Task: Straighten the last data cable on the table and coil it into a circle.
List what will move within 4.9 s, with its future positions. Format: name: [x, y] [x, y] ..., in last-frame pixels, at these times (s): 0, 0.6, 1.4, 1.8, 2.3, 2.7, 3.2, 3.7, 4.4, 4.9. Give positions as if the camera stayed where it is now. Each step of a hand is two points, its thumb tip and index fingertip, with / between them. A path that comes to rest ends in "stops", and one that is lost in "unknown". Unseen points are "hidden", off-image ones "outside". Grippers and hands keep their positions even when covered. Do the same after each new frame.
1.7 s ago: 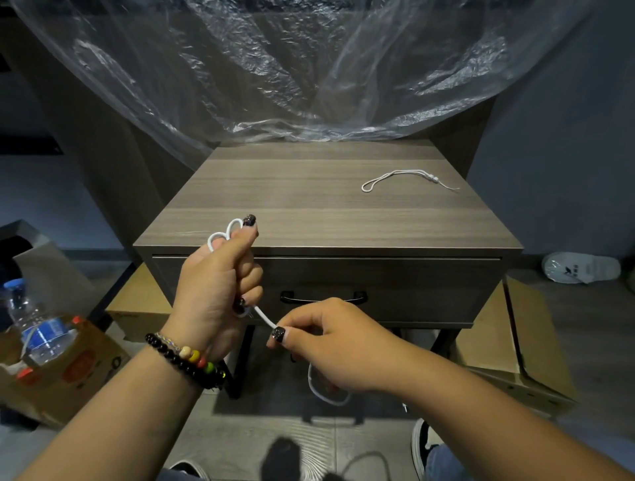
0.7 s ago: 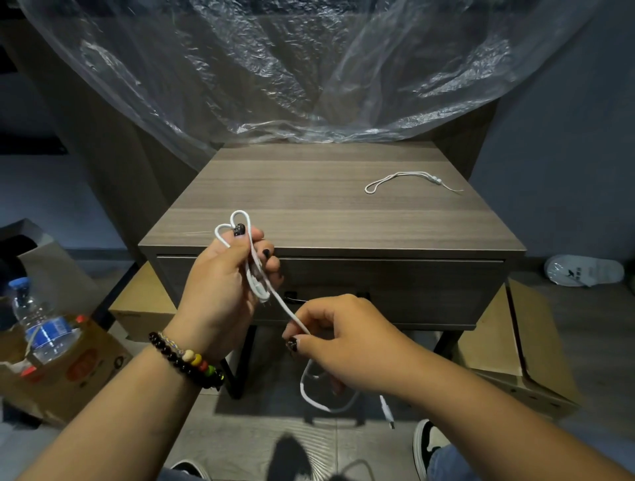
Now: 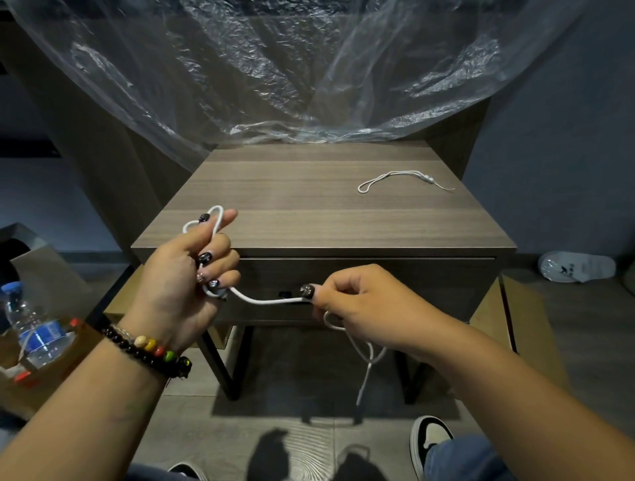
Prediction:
white data cable: [213, 278] [258, 295] [280, 325] [283, 321] [291, 321] [283, 329] [284, 329] [277, 257] [286, 268] [252, 221]
left hand: [216, 219]/[238, 212] [273, 251]/[289, 257] [317, 298]/[326, 308] [311, 296]/[329, 307] [316, 296]/[330, 307] [319, 305]/[333, 321] [313, 299]/[337, 323] [290, 264]/[266, 276] [300, 269]/[288, 285] [252, 227]/[247, 242]
right hand: [304, 290]/[314, 318] [300, 296]/[313, 301] [311, 290]/[316, 285] [322, 286]/[305, 271] [327, 289]/[315, 278] [326, 290]/[313, 280] [325, 292]/[312, 289] [370, 253]/[349, 243] [322, 291]/[307, 261] [333, 254]/[316, 253]

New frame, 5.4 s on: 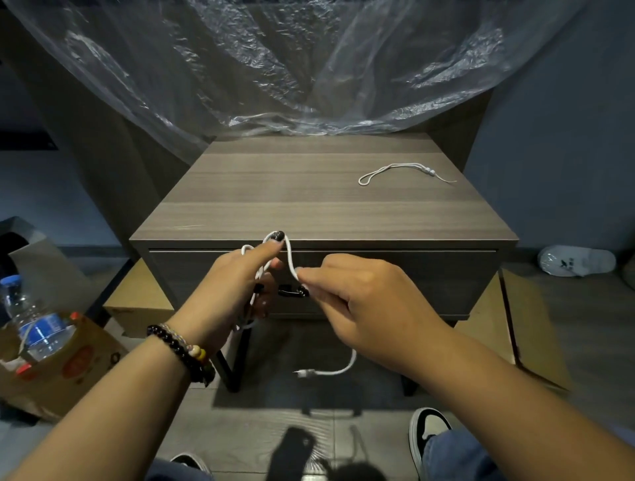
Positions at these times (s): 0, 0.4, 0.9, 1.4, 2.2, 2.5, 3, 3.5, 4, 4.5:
white data cable: [266, 266] [269, 265] [233, 262] [210, 280] [266, 294] [276, 311] [273, 308] [276, 263] [260, 257] [251, 274]
left hand: [290, 233]/[283, 264] [287, 243]/[289, 263] [230, 212]/[249, 221] [206, 205]/[214, 216] [292, 248]/[302, 262] [303, 266]/[308, 287] [307, 269]/[316, 294] [296, 245]/[292, 278] [284, 241]/[287, 258] [281, 240]/[285, 254]
right hand: [309, 286]/[294, 280] [304, 304]/[286, 286] [277, 321]/[263, 308] [302, 331]/[275, 333] [314, 275]/[312, 271] [312, 279]/[313, 273] [350, 241]/[349, 240] [354, 229]/[359, 234] [357, 230]/[358, 240] [361, 233]/[353, 236]

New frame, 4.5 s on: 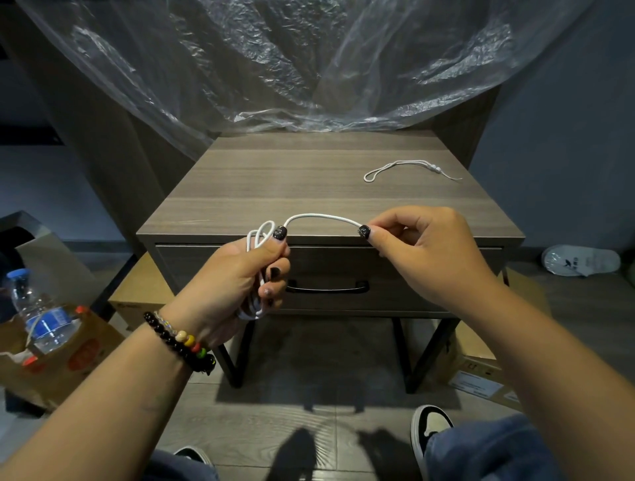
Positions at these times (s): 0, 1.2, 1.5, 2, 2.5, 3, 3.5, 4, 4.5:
white data cable: [258, 268] [262, 275] [276, 279] [269, 269] [238, 261] [273, 272] [290, 296] [308, 281] [311, 281]
left hand: [288, 235]/[292, 249] [274, 221]/[303, 261] [307, 234]/[311, 268] [272, 225]/[294, 235] [231, 205]/[255, 206] [276, 223]/[295, 238] [306, 249]/[323, 280] [301, 231]/[327, 312] [295, 266]/[357, 280]
right hand: [368, 228]/[360, 231] [337, 267]/[318, 258] [318, 317]/[300, 296] [297, 313]/[285, 302] [298, 311]/[270, 300] [320, 284]/[317, 270] [317, 291]/[313, 271] [304, 296]/[312, 246] [309, 292]/[307, 266]

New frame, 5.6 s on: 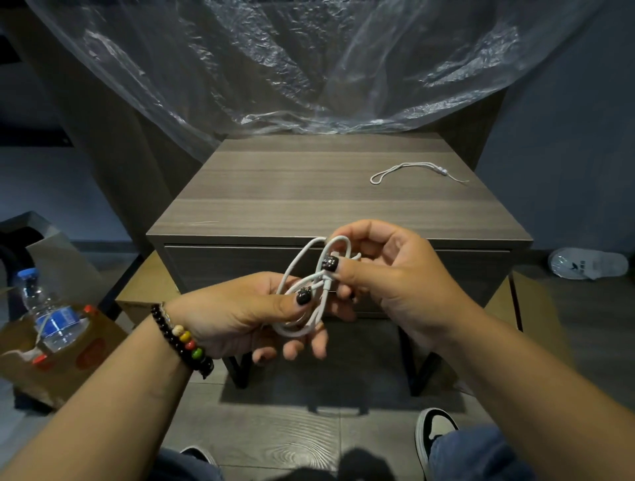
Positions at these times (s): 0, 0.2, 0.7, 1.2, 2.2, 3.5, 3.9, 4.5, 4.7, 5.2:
white data cable: [314, 286] [327, 280] [341, 290] [342, 273] [329, 223] [309, 220] [305, 221] [314, 228] [305, 227] [339, 283]
thin white lanyard strap: [416, 166] [416, 166] [416, 166] [416, 166] [416, 166] [385, 175] [359, 198] [369, 241] [385, 288] [350, 255]
left hand: [316, 301]/[349, 305] [333, 306]/[359, 317] [363, 313]/[344, 335] [337, 243]/[363, 301] [313, 203]/[345, 253] [290, 202]/[328, 243] [286, 205]/[325, 245] [351, 243]/[335, 260] [329, 231]/[328, 260] [374, 304]/[346, 314]
right hand: [322, 273]/[328, 247] [341, 269]/[337, 245] [327, 266]/[327, 266] [332, 230]/[342, 241] [356, 202]/[371, 170] [373, 202]/[363, 164] [378, 200]/[366, 181] [394, 207]/[375, 214] [385, 215]/[371, 226] [361, 244]/[346, 230]

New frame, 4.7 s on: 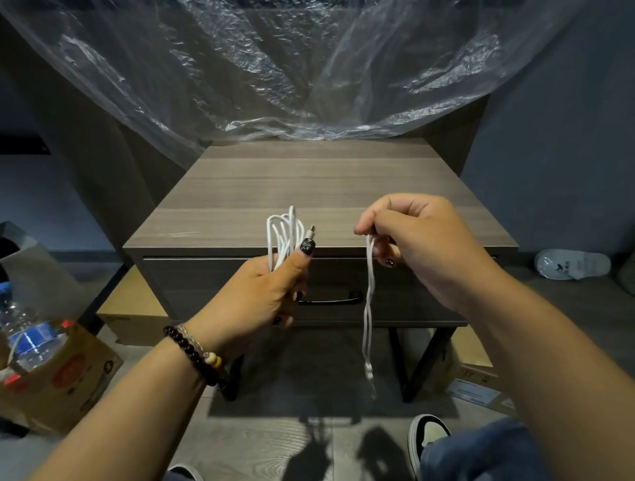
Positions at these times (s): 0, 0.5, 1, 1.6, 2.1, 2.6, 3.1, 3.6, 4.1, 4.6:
white data cable: [288, 238] [325, 296] [352, 315] [369, 302] [327, 254] [318, 257] [326, 256] [336, 248] [342, 258] [309, 250]
thin white lanyard strap: [369, 303] [335, 271] [350, 305] [363, 366] [345, 334] [328, 300] [333, 299] [356, 310] [348, 305] [337, 282]
left hand: [312, 243]/[313, 272] [361, 316]/[332, 327] [371, 336]/[333, 349] [377, 321]/[343, 377] [324, 262]/[311, 318] [314, 249]/[312, 307] [323, 257]/[332, 296] [317, 240]/[333, 286] [332, 251]/[336, 298] [317, 253]/[311, 274]
right hand: [370, 224]/[356, 236] [345, 256]/[329, 242] [348, 254]/[348, 251] [356, 248]/[355, 239] [325, 288]/[313, 277] [357, 291]/[349, 301] [358, 299]/[338, 320] [361, 319]/[364, 342] [347, 337]/[335, 328] [346, 287]/[348, 288]

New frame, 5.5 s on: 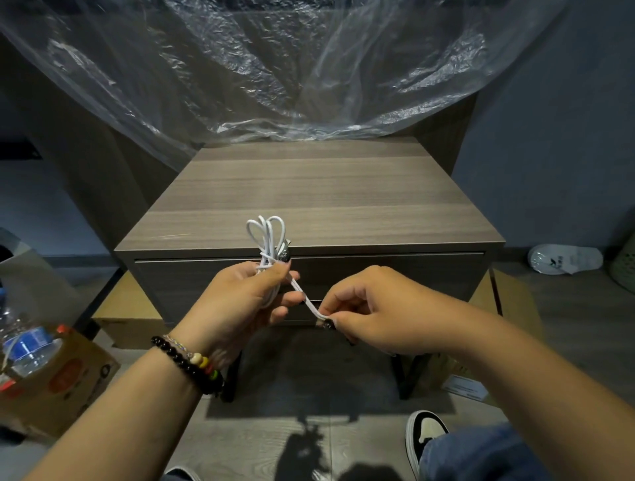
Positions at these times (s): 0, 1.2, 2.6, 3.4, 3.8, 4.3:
white data cable: [269, 253] [278, 254] [346, 290] [371, 297] [326, 233] [301, 224]
thin white lanyard strap: [304, 298] [317, 283] [361, 275] [354, 293] [322, 248] [307, 240]
left hand: [290, 260]/[298, 272] [284, 269]/[287, 272] [341, 292]/[336, 292] [346, 299]/[346, 301] [304, 250]/[325, 251] [288, 241]/[304, 241]
right hand: [328, 314]/[314, 324] [354, 288]/[347, 306] [369, 246]/[359, 249] [353, 229]/[351, 248] [342, 231]/[334, 235] [337, 258]/[327, 236]

